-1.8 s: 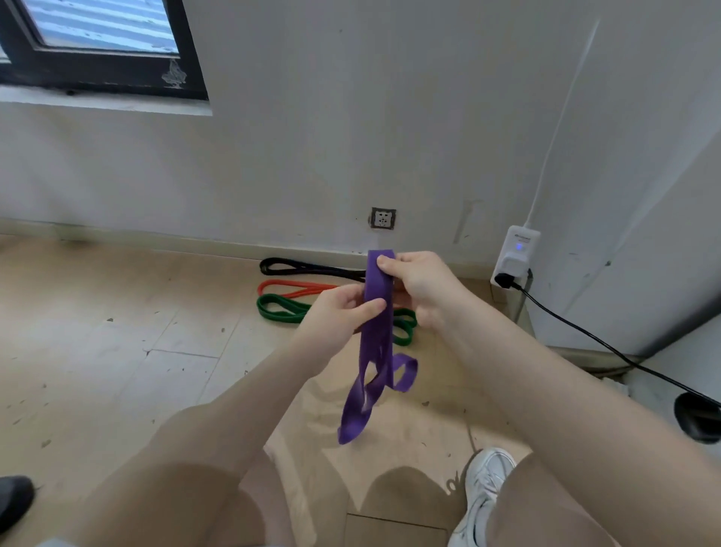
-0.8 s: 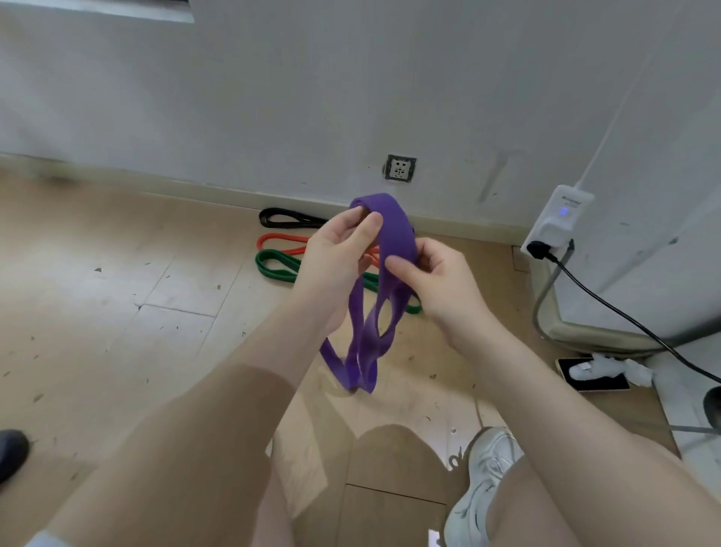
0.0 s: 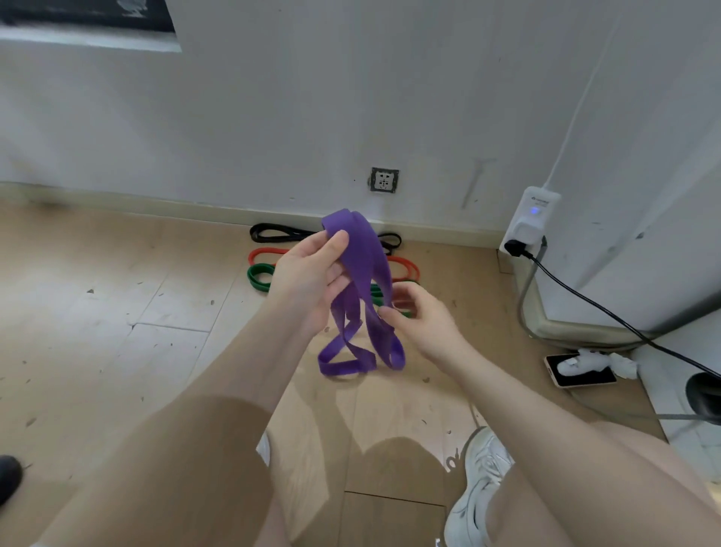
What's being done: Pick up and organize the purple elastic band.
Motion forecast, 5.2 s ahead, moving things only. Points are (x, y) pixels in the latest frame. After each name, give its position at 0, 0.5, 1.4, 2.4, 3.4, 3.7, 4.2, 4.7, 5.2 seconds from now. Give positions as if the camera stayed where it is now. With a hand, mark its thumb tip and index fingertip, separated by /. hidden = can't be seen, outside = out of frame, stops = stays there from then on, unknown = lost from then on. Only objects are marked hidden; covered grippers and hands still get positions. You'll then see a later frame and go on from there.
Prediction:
purple elastic band: (363, 282) (362, 287) (338, 288) (363, 291) (384, 318) (382, 310) (355, 316) (430, 307) (440, 342)
left hand: (346, 237)/(349, 231) (342, 238)/(343, 230) (299, 244)/(292, 241) (326, 249)/(319, 241) (358, 264)/(360, 261) (396, 285)/(396, 222) (385, 176)/(389, 129) (465, 134)/(436, 90) (377, 189)/(382, 159)
right hand: (378, 307)/(381, 291) (395, 289)/(386, 289) (421, 300)/(421, 301) (444, 334)/(455, 296) (388, 268)/(368, 252) (429, 243)/(406, 236) (498, 222)/(470, 224) (413, 141)/(435, 105) (438, 163)/(461, 144)

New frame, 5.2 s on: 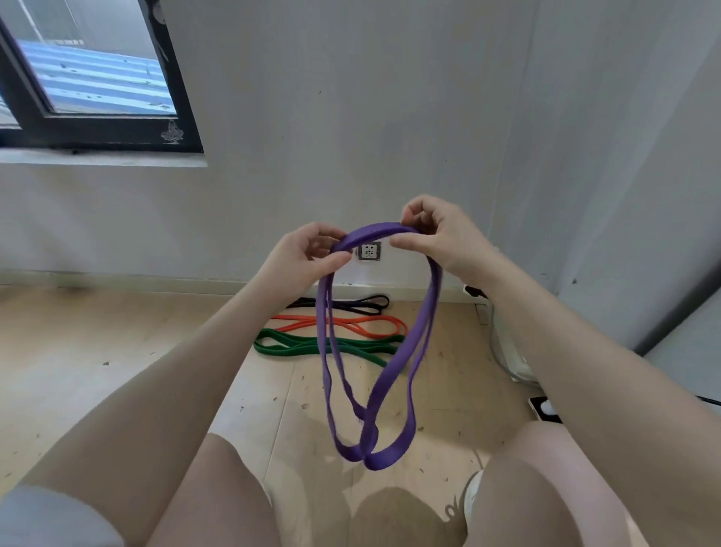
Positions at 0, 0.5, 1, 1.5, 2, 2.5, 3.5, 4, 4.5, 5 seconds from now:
purple elastic band: (400, 355) (359, 310) (373, 324) (363, 335) (354, 320) (348, 328) (319, 382) (334, 380) stops
left hand: (350, 255)/(352, 237) (367, 242)/(366, 225) (376, 243)/(370, 234) (370, 254)/(364, 245) (369, 230)/(343, 222) (292, 250)/(276, 256) (256, 363)/(250, 376) (319, 376)/(326, 355) (320, 374)/(322, 360) (327, 368)/(324, 356)
right hand: (385, 238)/(398, 226) (379, 220)/(395, 213) (365, 230)/(372, 227) (373, 253)/(368, 239) (327, 312)/(361, 281) (373, 355)/(374, 344) (331, 367)/(329, 362) (333, 374)/(331, 361) (389, 383)/(394, 372) (363, 381)/(375, 361)

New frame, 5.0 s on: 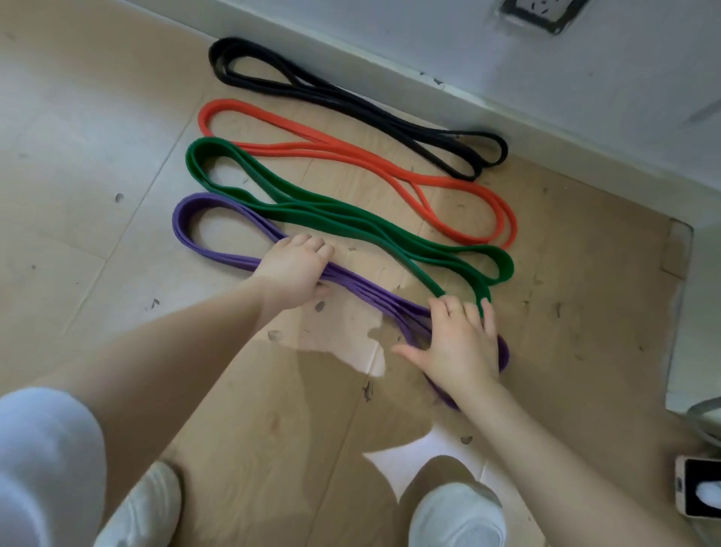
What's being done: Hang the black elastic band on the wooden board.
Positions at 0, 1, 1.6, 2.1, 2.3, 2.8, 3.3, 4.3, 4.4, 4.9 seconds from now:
black elastic band: (355, 107) (355, 107) (364, 112) (329, 76) outside hidden hidden hidden hidden hidden
left hand: (332, 278)/(333, 246) (186, 54)/(178, 52) (222, 63)/(220, 62) outside outside unknown
right hand: (395, 341)/(431, 297) (256, 45)/(276, 50) (265, 58)/(269, 39) outside outside unknown

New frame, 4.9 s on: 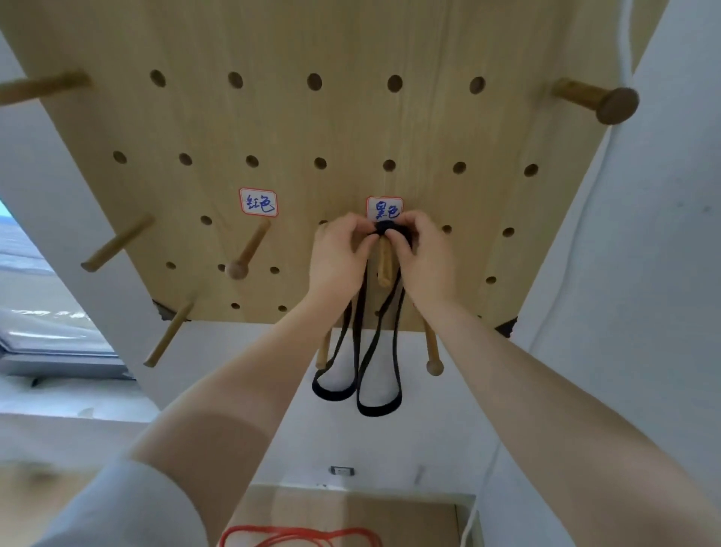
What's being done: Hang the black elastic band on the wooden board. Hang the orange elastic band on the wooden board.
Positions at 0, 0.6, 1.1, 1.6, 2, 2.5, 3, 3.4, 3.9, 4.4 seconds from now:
orange elastic band: (302, 535) (302, 535) (302, 535) (302, 535) (288, 532) (261, 545) (209, 501) (159, 520) (316, 528) (250, 372)
left hand: (374, 234)/(377, 229) (324, 298)/(326, 277) (102, 520)/(123, 503) outside (220, 545)/outside (222, 527)/(218, 521) (179, 486)/(164, 482) (102, 465)/(85, 458) (245, 420)/(235, 416) (212, 275)/(214, 266)
right hand: (389, 228)/(390, 224) (403, 293)/(409, 273) (147, 500)/(143, 513) outside/(204, 545) (236, 524)/(236, 519) (234, 512)/(236, 511) (207, 474)/(202, 469) (137, 459)/(135, 456) (255, 417)/(254, 412) (229, 261)/(225, 261)

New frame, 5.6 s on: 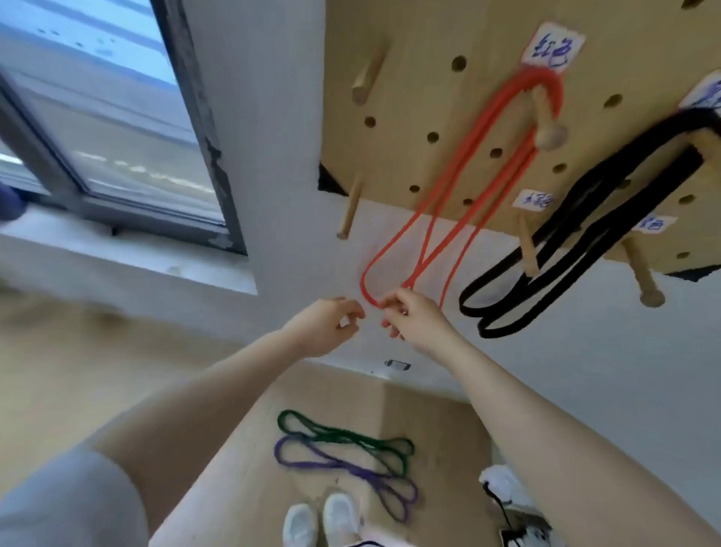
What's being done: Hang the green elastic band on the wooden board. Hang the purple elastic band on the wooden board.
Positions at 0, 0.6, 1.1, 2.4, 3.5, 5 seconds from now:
green elastic band: (347, 438) (347, 438) (311, 435) (353, 402) (577, 323) (454, 292)
left hand: (356, 322)/(364, 313) (263, 427)/(266, 422) (283, 417)/(276, 419) (368, 370)/(367, 352) (584, 265)/(577, 252) (462, 287)/(455, 266)
right hand: (388, 304)/(379, 304) (298, 426)/(300, 423) (296, 417)/(298, 408) (363, 376)/(383, 354) (600, 265)/(589, 246) (508, 277)/(505, 296)

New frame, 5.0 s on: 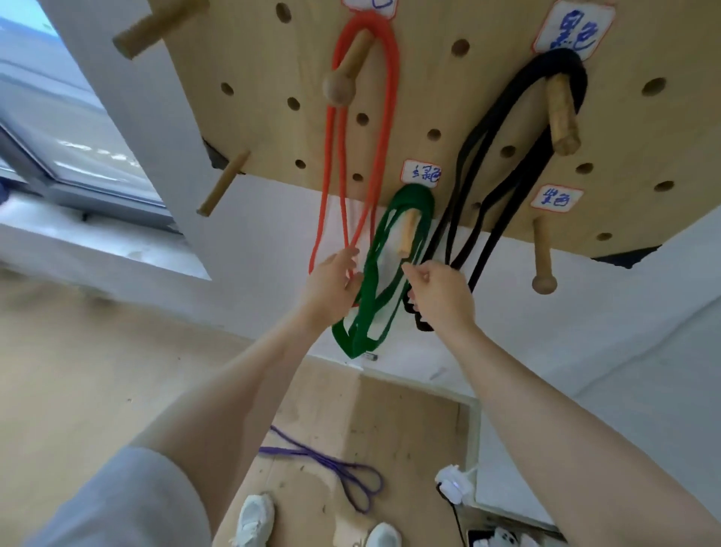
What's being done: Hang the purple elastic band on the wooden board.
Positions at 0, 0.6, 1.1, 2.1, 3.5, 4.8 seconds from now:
purple elastic band: (321, 459) (321, 459) (321, 459) (252, 415) (467, 305) (462, 299)
left hand: (359, 271)/(359, 249) (175, 399)/(184, 386) (237, 425)/(234, 423) (207, 427)/(194, 406) (543, 249)/(545, 227) (462, 280)/(480, 247)
right hand: (403, 261)/(407, 281) (243, 416)/(247, 418) (260, 418)/(262, 419) (231, 419)/(241, 399) (568, 240)/(569, 221) (508, 309)/(500, 301)

